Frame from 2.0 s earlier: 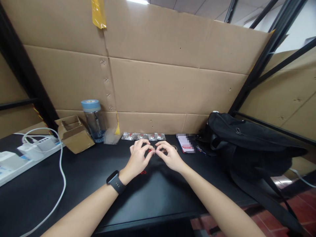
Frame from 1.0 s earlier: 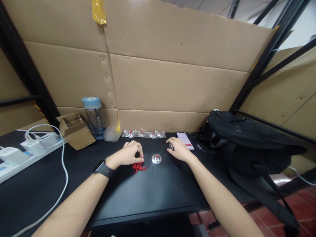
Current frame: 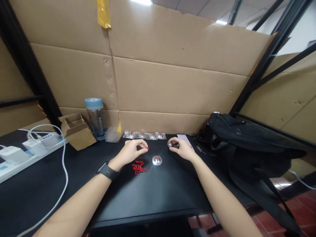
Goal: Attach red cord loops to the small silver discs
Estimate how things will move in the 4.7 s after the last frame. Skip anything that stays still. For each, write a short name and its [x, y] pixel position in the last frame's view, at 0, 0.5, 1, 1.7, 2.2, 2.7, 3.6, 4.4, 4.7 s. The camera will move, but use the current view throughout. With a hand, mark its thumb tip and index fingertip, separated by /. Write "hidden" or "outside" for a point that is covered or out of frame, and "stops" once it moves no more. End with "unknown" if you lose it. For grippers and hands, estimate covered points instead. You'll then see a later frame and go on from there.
small silver disc: [157, 161] [157, 161] [157, 161] [157, 161] [157, 161] [157, 161] [153, 157] [153, 146] [152, 145]
small silver disc: [171, 144] [154, 148] [155, 149] [156, 150] [151, 154] [162, 153] [164, 155] [160, 144] [157, 144]
red cord loop: [157, 159] [157, 159] [157, 159] [157, 159] [157, 159] [157, 159] [151, 156] [151, 145] [151, 144]
red cord loop: [148, 149] [152, 147] [154, 148] [156, 148] [155, 154] [163, 152] hidden hidden hidden
left hand: [148, 150]/[147, 149] [153, 149]/[153, 150] [152, 148]/[153, 149] [152, 148]/[154, 147] [155, 160]/[155, 152] [153, 156]/[158, 152] [150, 153]/[150, 155] [151, 145]/[151, 148] [151, 144]/[151, 147]
right hand: [171, 149]/[169, 143] [155, 155]/[157, 144] [154, 157]/[157, 150] [158, 151]/[158, 152] [159, 153]/[159, 153] [166, 151]/[166, 151] [168, 152]/[167, 155] [163, 142]/[162, 145] [161, 143]/[160, 147]

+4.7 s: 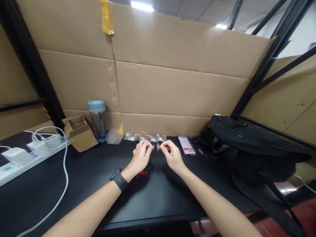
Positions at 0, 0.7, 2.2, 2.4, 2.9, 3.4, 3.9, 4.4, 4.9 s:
small silver disc: [153, 147] [154, 152] [150, 148] [152, 148] [156, 151] [159, 151] [160, 151] [167, 144] [173, 153]
small silver disc: [158, 147] [156, 153] [160, 163] [162, 150] [157, 151] [160, 151] [161, 151] [168, 144] [174, 153]
red cord loop: [152, 147] hidden [149, 147] [150, 148] [154, 151] [155, 152] [156, 151] [163, 145] [169, 156]
red cord loop: hidden hidden [160, 165] [158, 148] [159, 153] [163, 153] [164, 152] [171, 144] [173, 153]
small clear plastic bag: hidden hidden hidden hidden hidden [114, 135] [113, 136] [151, 147] [161, 154]
left hand: [151, 147]/[152, 149] [153, 150]/[153, 152] [149, 147]/[148, 150] [150, 148]/[149, 151] [153, 151]/[153, 154] [127, 146]/[126, 144] [123, 146]/[120, 144] [150, 159]/[159, 157] [156, 164]/[162, 161]
right hand: [162, 146]/[161, 149] [158, 152]/[156, 145] [160, 171]/[157, 161] [161, 156]/[162, 148] [156, 158]/[157, 144] [159, 156]/[159, 147] [160, 156]/[159, 147] [168, 150]/[166, 140] [170, 158]/[168, 154]

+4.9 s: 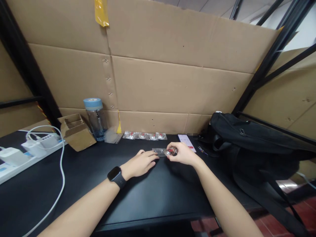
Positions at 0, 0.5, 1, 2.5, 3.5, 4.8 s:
small silver disc: [172, 151] [173, 150] [169, 153] [162, 156] [155, 151] [153, 151]
small silver disc: [173, 151] [174, 150] [170, 153] [163, 156] [156, 151] [154, 151]
red cord loop: [172, 151] [172, 149] [168, 153] [162, 156] [157, 149] hidden
small clear plastic bag: [160, 152] [156, 148] [155, 147] [154, 147] [154, 153] [153, 150]
left hand: [155, 162]/[161, 159] [156, 163]/[160, 158] [156, 164]/[160, 158] [154, 167]/[161, 162] [154, 166]/[158, 166] [146, 151]/[147, 146]
right hand: [169, 156]/[168, 152] [170, 154]/[169, 151] [166, 158]/[165, 156] [161, 157]/[157, 156] [158, 151]/[157, 147] [160, 151]/[161, 154]

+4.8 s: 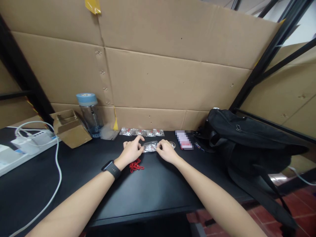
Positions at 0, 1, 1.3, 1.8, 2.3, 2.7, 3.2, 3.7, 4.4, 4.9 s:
small silver disc: [151, 147] [149, 145] [135, 129] hidden hidden hidden hidden hidden hidden hidden
small silver disc: [152, 147] [150, 145] [135, 129] hidden hidden hidden hidden hidden hidden hidden
red cord loop: hidden [153, 145] [138, 128] hidden hidden hidden hidden hidden hidden hidden
small clear plastic bag: [150, 147] [150, 146] [134, 130] [136, 131] [131, 131] stops
small silver disc: hidden hidden hidden [169, 145] [170, 145] [167, 146] [159, 142] [151, 147] stops
red cord loop: hidden hidden hidden hidden [138, 160] [136, 159] [147, 148] [149, 147] stops
left hand: [143, 148]/[144, 142] [145, 146]/[145, 147] [131, 131]/[130, 132] [133, 132]/[132, 133] [136, 158]/[136, 159] [133, 158]/[133, 160] [146, 148]/[143, 149] [150, 148]/[150, 147] stops
right hand: [158, 148]/[158, 150] [155, 144]/[156, 147] [160, 143]/[159, 143] [168, 147]/[166, 140] [171, 148]/[169, 143] [169, 149]/[167, 145] [160, 148]/[159, 139] [152, 154]/[152, 140] stops

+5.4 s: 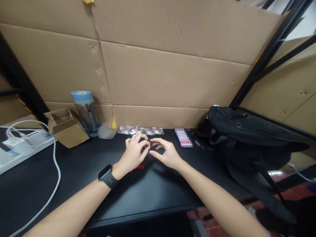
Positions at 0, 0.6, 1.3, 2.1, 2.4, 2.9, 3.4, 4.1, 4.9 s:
small silver disc: [150, 146] [150, 144] [148, 148] [149, 147] [149, 148] [145, 150] [155, 147] stops
red cord loop: hidden hidden [149, 147] [149, 147] [149, 147] [151, 147] [156, 145] stops
small silver disc: hidden hidden hidden hidden hidden hidden hidden [167, 145] [158, 139]
red cord loop: hidden hidden hidden hidden hidden hidden hidden [133, 155] [146, 145]
left hand: [147, 147]/[149, 147] [148, 146]/[150, 146] [150, 148]/[150, 150] [150, 147]/[150, 148] [149, 147]/[150, 147] [151, 154]/[151, 145] [132, 156]/[131, 155] [132, 152]/[130, 155] [146, 144]/[146, 145]
right hand: [151, 153]/[150, 141] [152, 150]/[151, 142] [150, 156]/[153, 147] [154, 147]/[153, 148] [155, 147]/[154, 148] [157, 144]/[156, 146] [159, 141]/[159, 143] [166, 149]/[163, 142] [160, 144]/[157, 139]

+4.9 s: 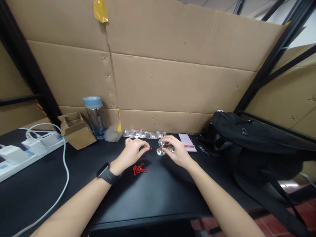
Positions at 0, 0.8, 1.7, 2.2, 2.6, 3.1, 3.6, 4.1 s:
small silver disc: [160, 151] [160, 151] [160, 151] [160, 151] [160, 151] [159, 152] [154, 150] [154, 147]
small silver disc: [161, 143] [155, 147] [154, 148] [154, 155] [152, 157] [146, 152] [151, 150] [153, 147]
red cord loop: [150, 149] [153, 146] [153, 147] [156, 152] [154, 155] [144, 151] [148, 148] [151, 146]
left hand: [150, 148]/[150, 149] [152, 148]/[152, 147] [151, 147]/[153, 148] [151, 147]/[153, 146] [155, 158]/[156, 157] [144, 149]/[144, 152] [148, 148]/[148, 150] [153, 147]/[153, 148]
right hand: [164, 148]/[161, 143] [155, 154]/[156, 144] [156, 155]/[157, 146] [159, 154]/[159, 156] [159, 153]/[158, 156] [163, 151]/[159, 152] [158, 148]/[157, 149] [157, 148]/[156, 147]

